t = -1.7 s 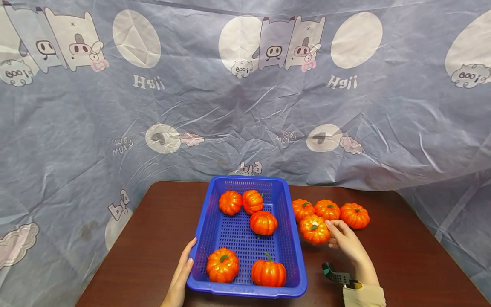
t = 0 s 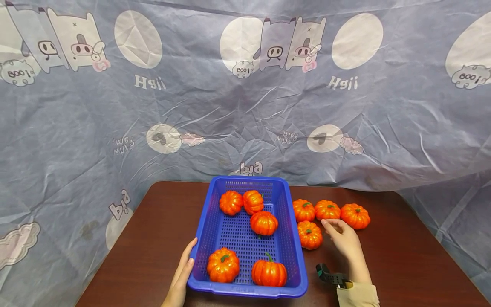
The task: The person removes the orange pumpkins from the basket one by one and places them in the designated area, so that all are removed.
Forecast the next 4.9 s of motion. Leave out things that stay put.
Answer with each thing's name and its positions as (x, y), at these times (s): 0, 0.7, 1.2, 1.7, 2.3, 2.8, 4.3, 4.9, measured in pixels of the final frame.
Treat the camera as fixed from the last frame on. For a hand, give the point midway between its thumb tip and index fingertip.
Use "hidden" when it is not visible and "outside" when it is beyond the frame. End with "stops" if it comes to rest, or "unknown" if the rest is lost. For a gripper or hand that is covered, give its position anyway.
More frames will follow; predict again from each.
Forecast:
orange pumpkin: (264, 223) (264, 223) (264, 223) (264, 223) (264, 223) (263, 224) (257, 224) (258, 209)
right hand: (330, 222) (319, 203) (294, 194) (275, 195) (265, 203) (262, 211) (261, 215) (265, 200)

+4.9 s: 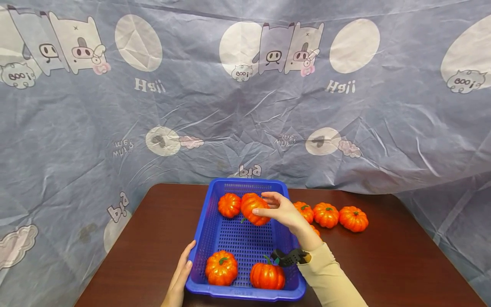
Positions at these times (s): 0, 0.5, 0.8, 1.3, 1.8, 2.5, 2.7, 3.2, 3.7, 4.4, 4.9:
orange pumpkin: (257, 211) (272, 204) (287, 206) (307, 211) (323, 217) (333, 220) (335, 223) (337, 230) (336, 237) stops
right hand: (264, 202) (282, 198) (295, 200) (318, 207) (334, 212) (347, 220) (349, 220) (350, 228) (348, 236) stops

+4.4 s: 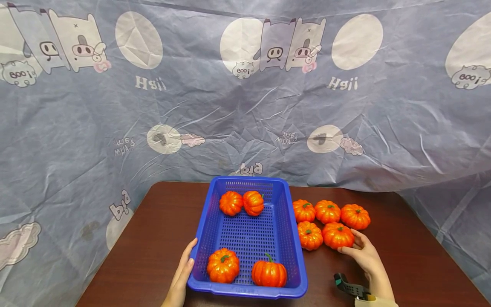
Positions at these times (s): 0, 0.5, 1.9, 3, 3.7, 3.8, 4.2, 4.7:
right hand: (351, 238) (351, 237) (332, 220) (282, 231) (266, 243) (266, 245) (265, 250) (264, 260)

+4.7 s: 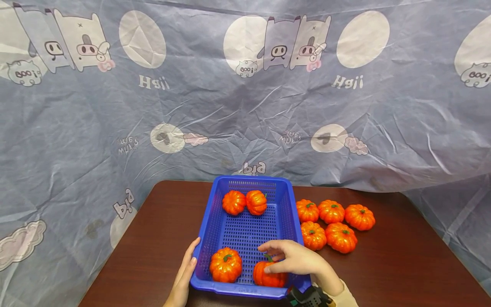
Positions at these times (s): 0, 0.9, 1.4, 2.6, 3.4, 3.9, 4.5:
orange pumpkin: (270, 275) (265, 265) (279, 247) (349, 220) (378, 235) (373, 241) (370, 241)
right hand: (267, 260) (274, 253) (293, 237) (370, 214) (396, 225) (389, 230) (383, 231)

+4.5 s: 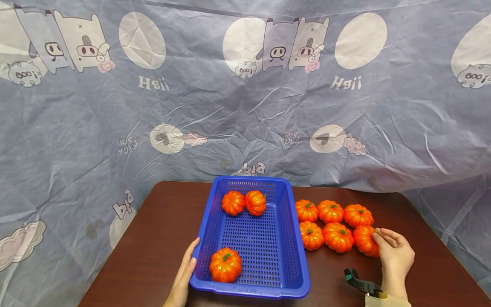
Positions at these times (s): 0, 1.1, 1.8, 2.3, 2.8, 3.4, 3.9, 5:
right hand: (382, 231) (359, 213) (294, 198) (252, 206) (236, 221) (230, 238) (229, 250) (234, 263)

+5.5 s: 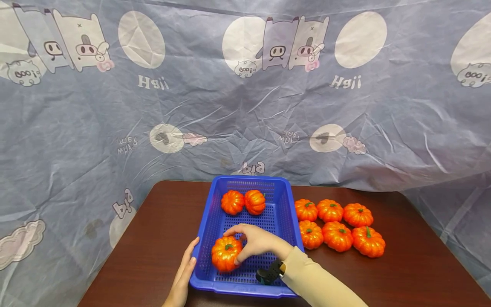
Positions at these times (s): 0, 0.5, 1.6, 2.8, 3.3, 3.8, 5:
orange pumpkin: (227, 254) (236, 228) (304, 225) (322, 248) (320, 257) (319, 266) (320, 265)
right hand: (235, 250) (246, 225) (318, 225) (337, 246) (333, 254) (330, 261) (336, 223)

